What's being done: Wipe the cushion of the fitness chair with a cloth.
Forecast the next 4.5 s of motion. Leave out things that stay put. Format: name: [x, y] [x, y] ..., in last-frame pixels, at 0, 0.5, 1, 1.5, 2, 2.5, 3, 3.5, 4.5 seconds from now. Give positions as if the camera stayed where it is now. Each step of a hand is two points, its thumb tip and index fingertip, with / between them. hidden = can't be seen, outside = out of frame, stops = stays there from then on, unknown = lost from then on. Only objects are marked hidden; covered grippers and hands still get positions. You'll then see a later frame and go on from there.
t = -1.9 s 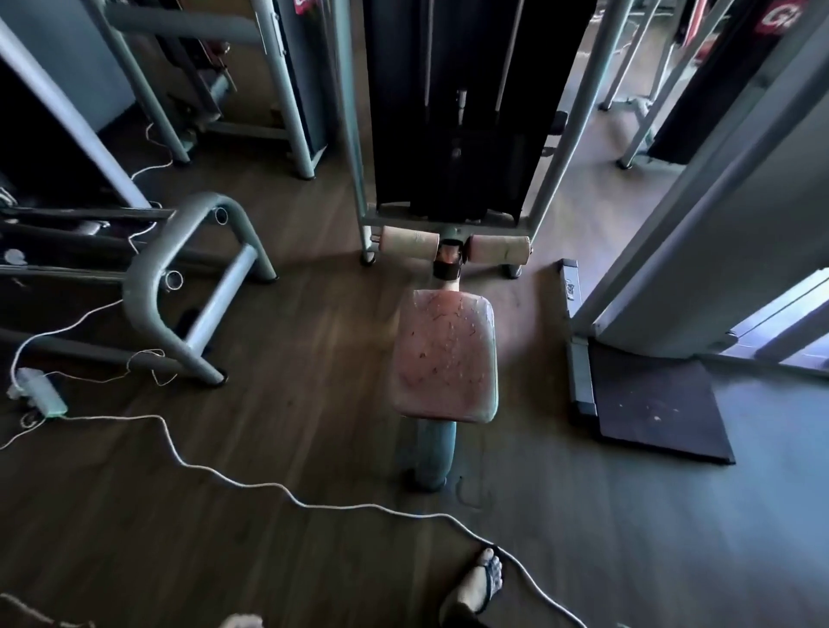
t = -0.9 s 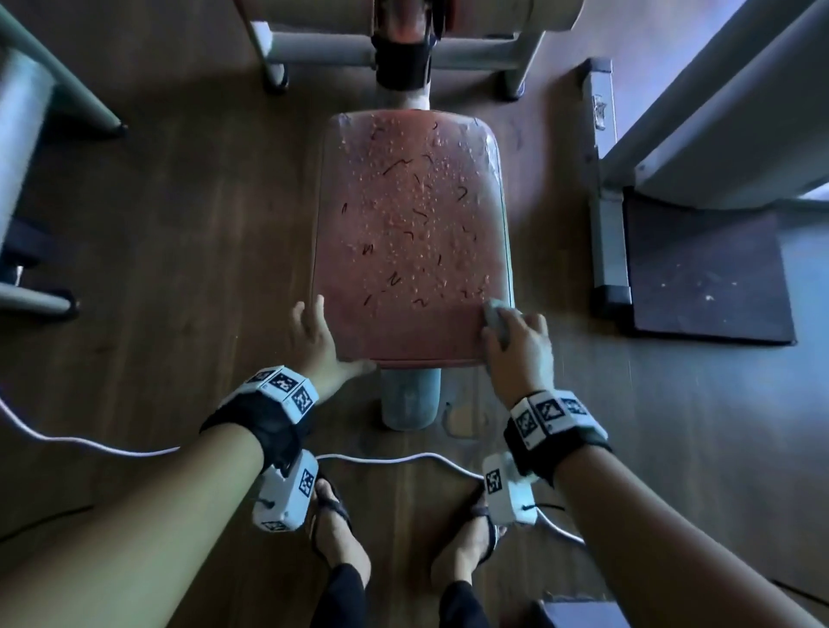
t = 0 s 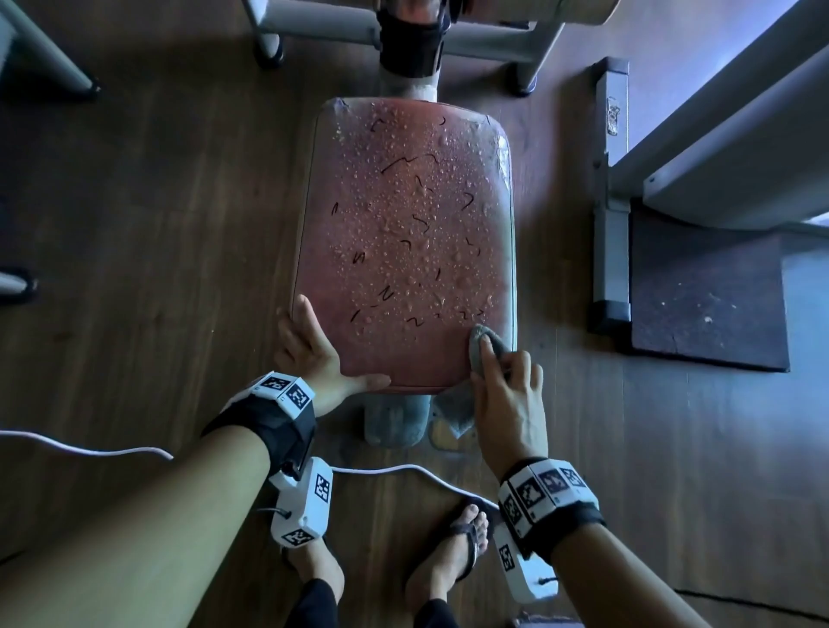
grey-blue cleaning cloth: [482, 355] [483, 344] [485, 339] [485, 334] [475, 341] [470, 338] [453, 339] [452, 345] [436, 343]
right hand: [480, 377]/[485, 339] [476, 371]/[483, 326] [488, 357]/[490, 317] [491, 325]/[489, 298] [475, 339]/[469, 316] [465, 331]/[462, 309] [444, 341]/[441, 313] [439, 342]/[440, 320] [429, 330]/[427, 317]

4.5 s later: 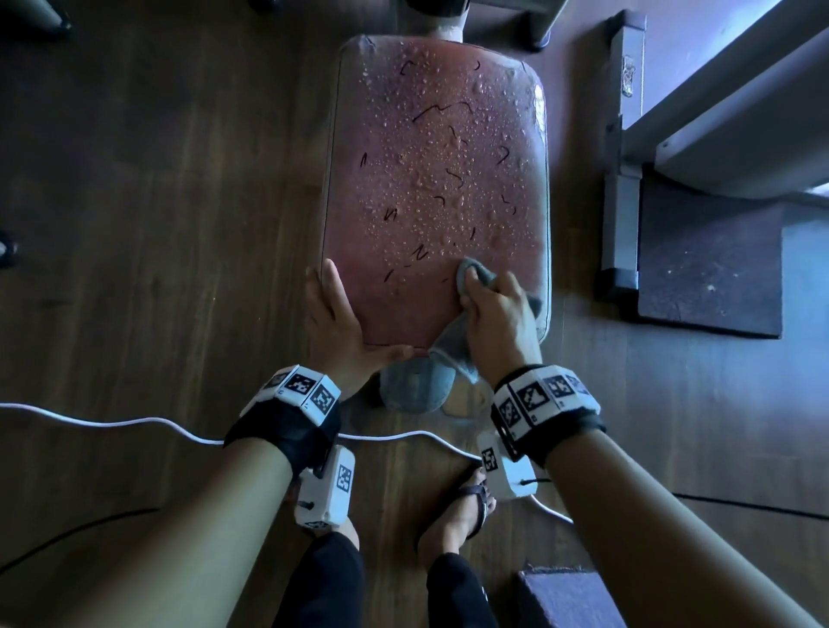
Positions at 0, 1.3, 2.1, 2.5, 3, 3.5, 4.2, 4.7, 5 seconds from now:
grey-blue cleaning cloth: [474, 303] [419, 325] [400, 301] [417, 295] [434, 284] [437, 272] [395, 260] [400, 264] [394, 258]
left hand: [417, 348]/[321, 261] [315, 331]/[313, 294] [319, 337]/[316, 295] [325, 335]/[319, 294] [334, 342]/[317, 288] [335, 333]/[316, 285] [327, 327]/[319, 288] stops
right hand: [468, 289]/[463, 277] [416, 323]/[408, 299] [396, 296]/[391, 269] [406, 282]/[414, 252] [421, 274]/[424, 240] [424, 266]/[427, 226] [380, 251]/[380, 216] [390, 244]/[400, 213] [380, 259]/[386, 221]

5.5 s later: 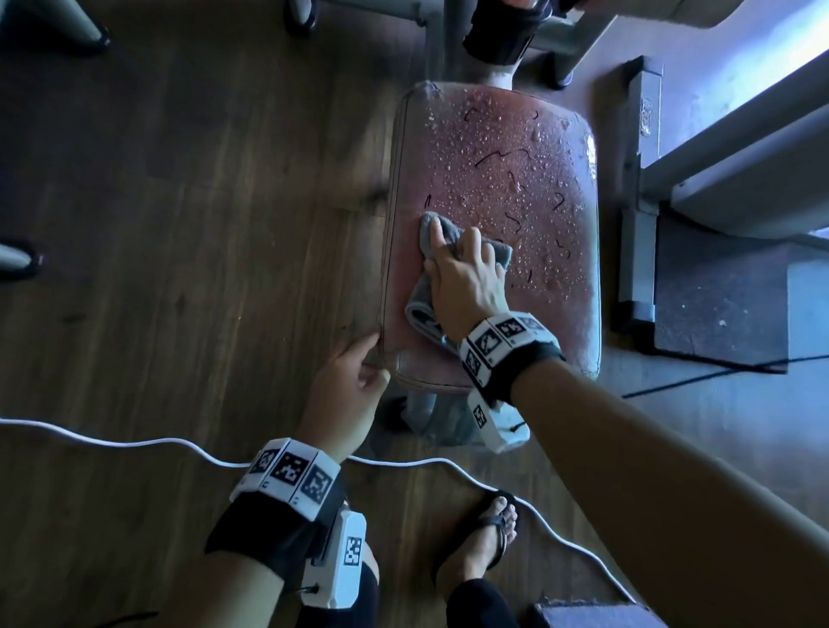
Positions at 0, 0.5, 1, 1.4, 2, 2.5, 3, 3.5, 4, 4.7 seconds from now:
grey-blue cleaning cloth: [448, 264] [438, 259] [442, 234] [462, 278] [582, 337] [593, 303] [593, 313] [593, 285] [591, 238] [590, 275]
left hand: [384, 369]/[381, 329] [377, 372]/[384, 331] [372, 373]/[381, 331] [401, 366]/[370, 320] [476, 321]/[410, 269] [502, 328]/[413, 265] [501, 330]/[416, 261] [498, 332]/[414, 264] stops
right hand: [433, 259]/[440, 217] [421, 268]/[414, 224] [408, 253]/[397, 211] [419, 310]/[407, 268] [538, 344]/[543, 307] [596, 302]/[613, 270] [596, 315]/[610, 284] [596, 283]/[610, 253] [601, 229]/[608, 196] [589, 275]/[601, 239]

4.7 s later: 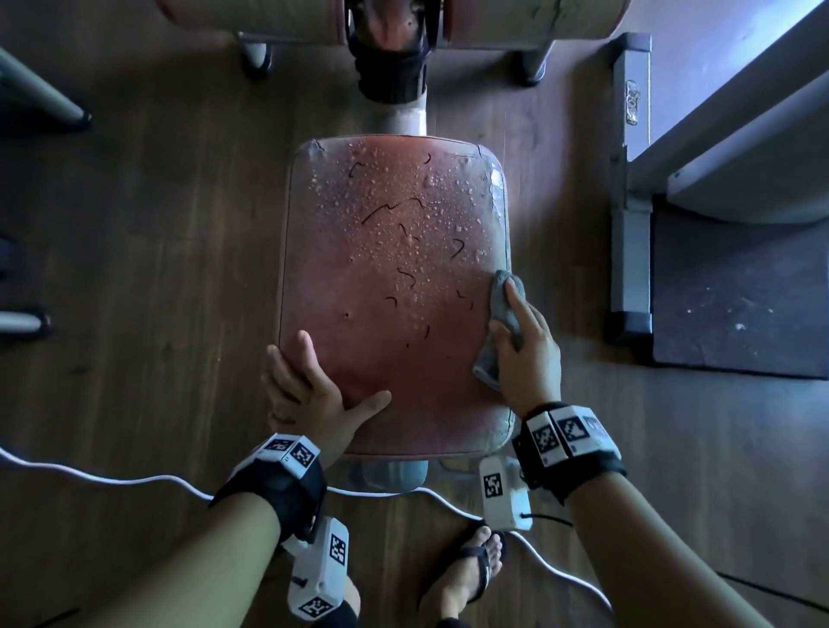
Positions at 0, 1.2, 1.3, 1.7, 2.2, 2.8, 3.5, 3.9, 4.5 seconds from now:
grey-blue cleaning cloth: [500, 324] [491, 229] [490, 210] [486, 222] [501, 329] [481, 345] [467, 314] [442, 343] [427, 329]
right hand: [498, 324]/[510, 284] [488, 227]/[495, 185] [489, 202]/[492, 163] [486, 223]/[474, 190] [495, 332]/[490, 297] [468, 373]/[467, 321] [458, 363]/[457, 288] [444, 375]/[421, 323] [414, 368]/[399, 324]

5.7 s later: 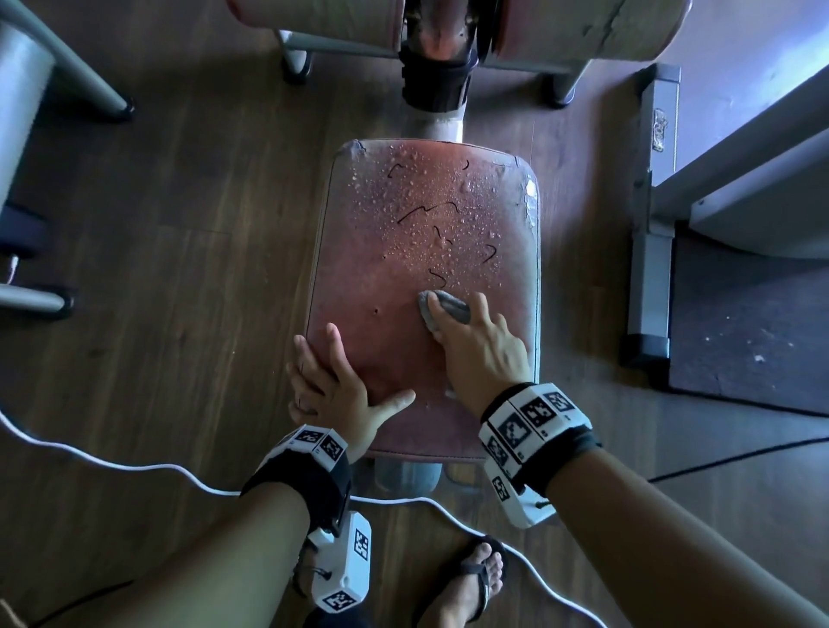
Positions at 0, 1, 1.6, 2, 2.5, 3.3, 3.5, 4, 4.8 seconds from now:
grey-blue cleaning cloth: [444, 313] [441, 267] [455, 261] [449, 269] [487, 274] [497, 267] [493, 305] [487, 218] [481, 173]
right hand: [450, 375]/[433, 294] [445, 292]/[430, 242] [453, 301]/[447, 238] [449, 277]/[433, 250] [469, 332]/[481, 250] [484, 292]/[488, 241] [481, 324]/[470, 285] [475, 265]/[465, 186] [475, 189]/[472, 136]

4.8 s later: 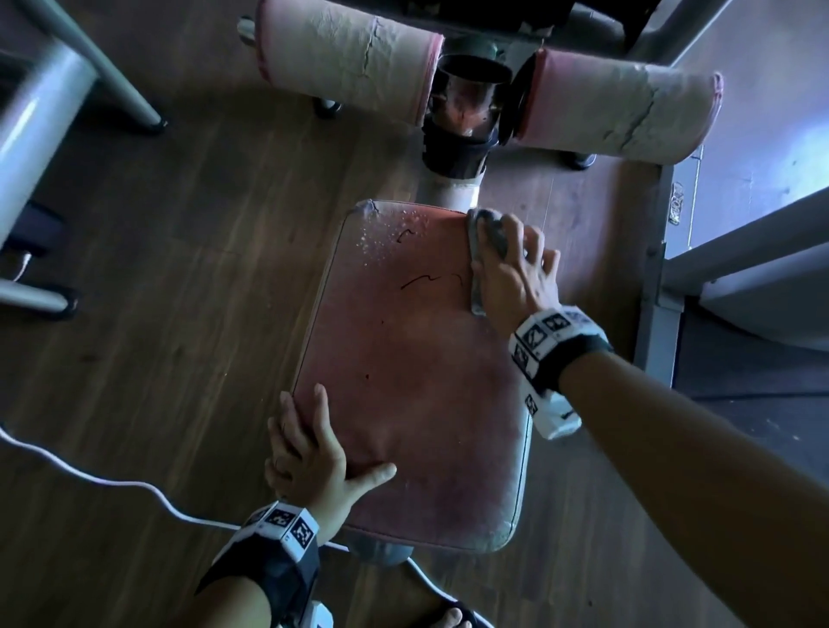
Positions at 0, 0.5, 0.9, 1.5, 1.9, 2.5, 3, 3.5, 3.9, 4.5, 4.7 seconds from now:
grey-blue cleaning cloth: [491, 249] [504, 274] [494, 375] [481, 389] [505, 293] [483, 239] [493, 240] [446, 229] [395, 225] [430, 226] [431, 228]
left hand: [400, 468]/[310, 388] [399, 467]/[315, 387] [399, 470]/[315, 388] [362, 405]/[312, 338] [402, 393]/[321, 272] [404, 390]/[324, 270] [402, 392]/[327, 272] stops
right hand: [483, 264]/[485, 213] [489, 286]/[499, 243] [467, 391]/[482, 346] [461, 404]/[482, 358] [496, 300]/[518, 257] [468, 216]/[459, 203] [480, 218]/[466, 205] [429, 202]/[415, 190] [372, 201]/[354, 187] [406, 201]/[394, 188] [412, 198]/[401, 185]

